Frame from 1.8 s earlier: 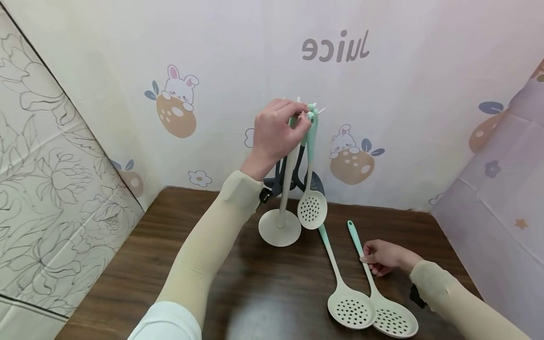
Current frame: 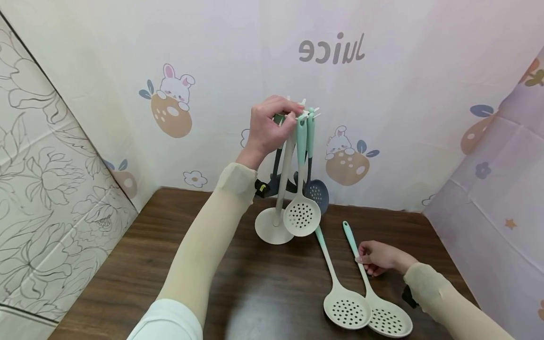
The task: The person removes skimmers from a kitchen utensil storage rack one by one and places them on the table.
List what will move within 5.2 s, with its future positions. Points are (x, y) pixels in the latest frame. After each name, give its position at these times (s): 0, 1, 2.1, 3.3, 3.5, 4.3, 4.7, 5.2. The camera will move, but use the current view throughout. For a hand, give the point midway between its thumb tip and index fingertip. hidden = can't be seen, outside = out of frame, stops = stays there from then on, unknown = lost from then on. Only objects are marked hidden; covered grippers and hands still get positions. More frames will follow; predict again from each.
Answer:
cream skimmer with mint handle: (301, 185) (300, 186) (300, 186) (299, 185) (299, 186) (299, 192) (302, 194) (301, 197)
right hand: (368, 262) (369, 247) (323, 177) (300, 176) (295, 179) (297, 182) stops

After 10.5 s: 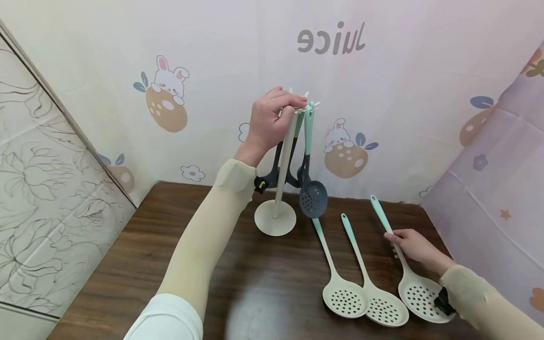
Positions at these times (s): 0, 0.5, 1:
cream skimmer with mint handle: (403, 263) (400, 270) (401, 277)
right hand: (396, 240) (394, 244) (393, 250)

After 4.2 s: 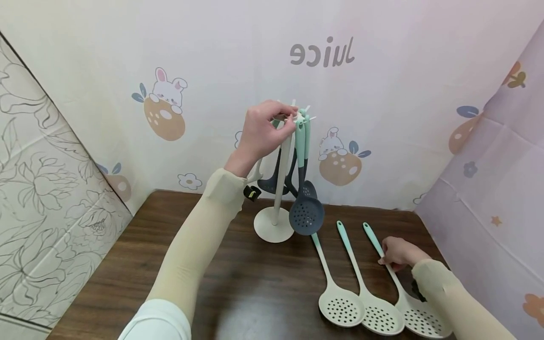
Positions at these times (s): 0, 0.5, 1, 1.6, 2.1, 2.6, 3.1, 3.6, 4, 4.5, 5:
dark gray skimmer with mint handle: (302, 182) (301, 184) (298, 184) (298, 185) (298, 185) (298, 185) (294, 186) (293, 196) (296, 198) (299, 195) (304, 196)
right hand: (392, 261) (393, 261) (393, 261) (377, 223) (331, 186) (310, 175) (302, 175) (297, 182) (299, 183) (302, 181) (307, 185)

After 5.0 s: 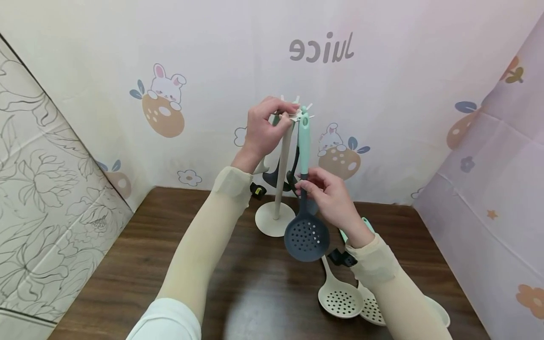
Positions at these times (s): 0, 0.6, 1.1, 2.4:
dark gray skimmer with mint handle: (304, 193) (318, 198) (333, 205) (378, 221)
right hand: (307, 182) (320, 186) (335, 190) (378, 204)

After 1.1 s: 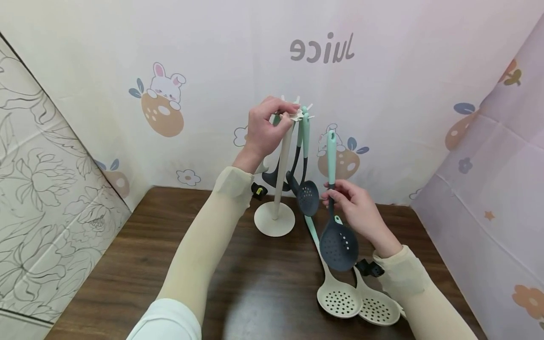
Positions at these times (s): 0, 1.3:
dark gray skimmer with mint handle: (332, 205) (378, 221)
right hand: (335, 190) (378, 204)

